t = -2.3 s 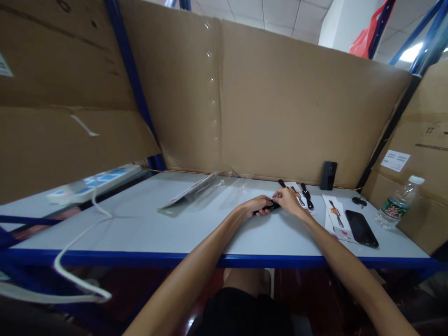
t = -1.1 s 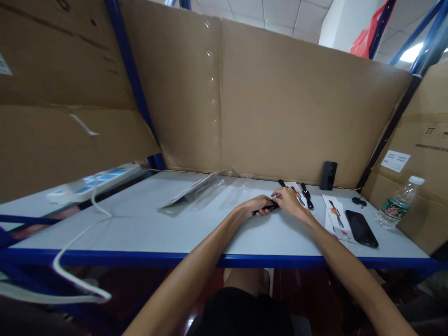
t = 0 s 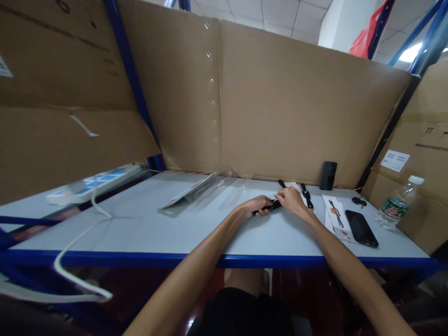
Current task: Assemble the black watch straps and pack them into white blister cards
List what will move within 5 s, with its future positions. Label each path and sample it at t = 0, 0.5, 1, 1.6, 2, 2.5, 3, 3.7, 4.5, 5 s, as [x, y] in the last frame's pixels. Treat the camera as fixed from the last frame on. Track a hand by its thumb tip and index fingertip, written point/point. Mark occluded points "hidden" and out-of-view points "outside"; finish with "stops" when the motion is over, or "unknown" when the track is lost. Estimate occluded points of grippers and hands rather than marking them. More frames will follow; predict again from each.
black smartwatch with straps: [274, 204] [274, 204] [274, 205] [274, 205] [274, 205] [273, 202] [271, 202] [262, 186] [265, 188] [270, 189]
left hand: [274, 206]/[273, 206] [274, 206]/[273, 206] [273, 206]/[273, 206] [273, 206]/[272, 206] [274, 206]/[271, 206] [273, 203]/[277, 201] [276, 203]/[279, 198] [267, 188]/[266, 188] [262, 182]/[273, 184] [268, 183]/[270, 195]
right hand: [275, 195]/[277, 200] [275, 195]/[278, 202] [274, 196]/[277, 203] [273, 195]/[276, 202] [272, 196]/[275, 203] [275, 198]/[275, 197] [275, 196]/[275, 196] [272, 193]/[272, 202] [263, 205]/[267, 210] [267, 190]/[269, 200]

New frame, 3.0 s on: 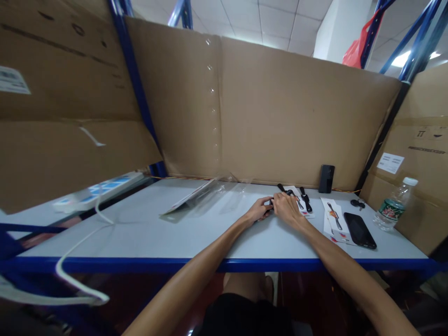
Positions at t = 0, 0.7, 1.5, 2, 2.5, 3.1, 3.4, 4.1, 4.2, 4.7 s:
black smartwatch with straps: [270, 206] [261, 190] [264, 192] [269, 193] [272, 193] [271, 195] [271, 195] [274, 191] [274, 191] [267, 194]
left hand: [275, 207]/[278, 202] [266, 193]/[265, 192] [261, 186]/[272, 188] [267, 187]/[269, 199] [273, 190]/[274, 199] [273, 190]/[270, 200] [274, 190]/[270, 199] [275, 191]/[274, 199] [275, 190]/[274, 199] [266, 185]/[268, 197]
right hand: [274, 200]/[274, 200] [271, 197]/[271, 206] [262, 209]/[266, 214] [266, 194]/[268, 204] [270, 193]/[271, 200] [273, 198]/[271, 198] [273, 197]/[271, 198] [272, 191]/[274, 200] [272, 191]/[273, 200] [277, 185]/[278, 198]

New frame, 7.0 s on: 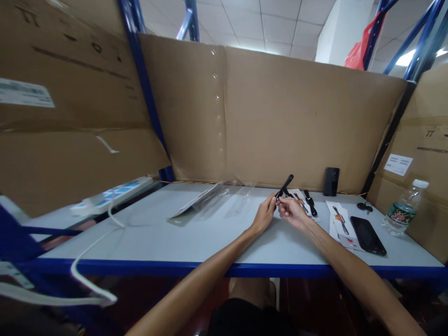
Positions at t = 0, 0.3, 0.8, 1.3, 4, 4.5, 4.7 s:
black smartwatch with straps: [279, 196] [274, 197] [269, 196] [267, 195] [274, 205] [278, 206] [278, 206]
right hand: [277, 196]/[278, 204] [282, 188]/[282, 202] [282, 191]/[282, 205] [273, 197]/[271, 211] [279, 210]/[283, 209] [350, 225]/[349, 216] [369, 237]/[386, 230]

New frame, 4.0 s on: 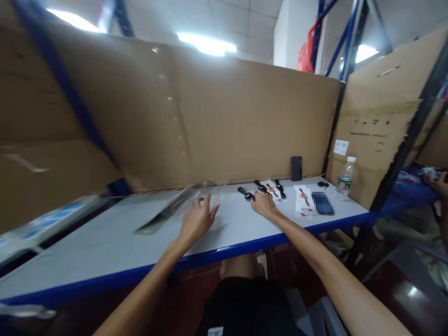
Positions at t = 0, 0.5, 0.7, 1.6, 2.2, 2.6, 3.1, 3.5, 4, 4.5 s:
black smartphone: [323, 203] [323, 203] [323, 202] [331, 195] [286, 233] [292, 235] [293, 235] [295, 234] [296, 235] [303, 234]
right hand: [253, 199]/[258, 198] [310, 198]/[309, 192] [325, 204]/[336, 197] [328, 195]/[326, 196] [287, 264]/[286, 223] [293, 254]/[293, 224] [294, 259]/[294, 224] [295, 254]/[295, 224] [295, 248]/[295, 225] [312, 228]/[295, 229]

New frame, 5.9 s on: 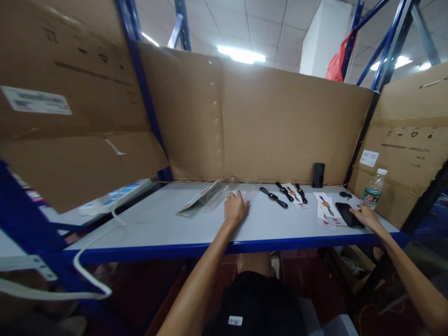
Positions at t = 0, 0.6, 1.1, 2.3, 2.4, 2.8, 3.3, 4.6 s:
black smartwatch with straps: [273, 197] [273, 197] [273, 197] [263, 193] [253, 199] [242, 214] stops
clear plastic blister tray: [240, 193] [247, 190] [254, 224] [243, 217] [241, 218] [244, 221] [244, 224] [246, 227]
left hand: [246, 201]/[239, 194] [240, 206]/[241, 206] [247, 208]/[251, 205] [235, 208]/[244, 207] [235, 207]/[244, 205] [237, 211]/[249, 209] [238, 210]/[251, 210] [235, 210]/[248, 205]
right hand: [351, 208]/[354, 207] [301, 231]/[298, 244] [259, 226]/[261, 238] [271, 201]/[272, 208] [263, 212]/[262, 215] [253, 238]/[240, 222] [253, 242]/[242, 236] [324, 213]/[336, 211]

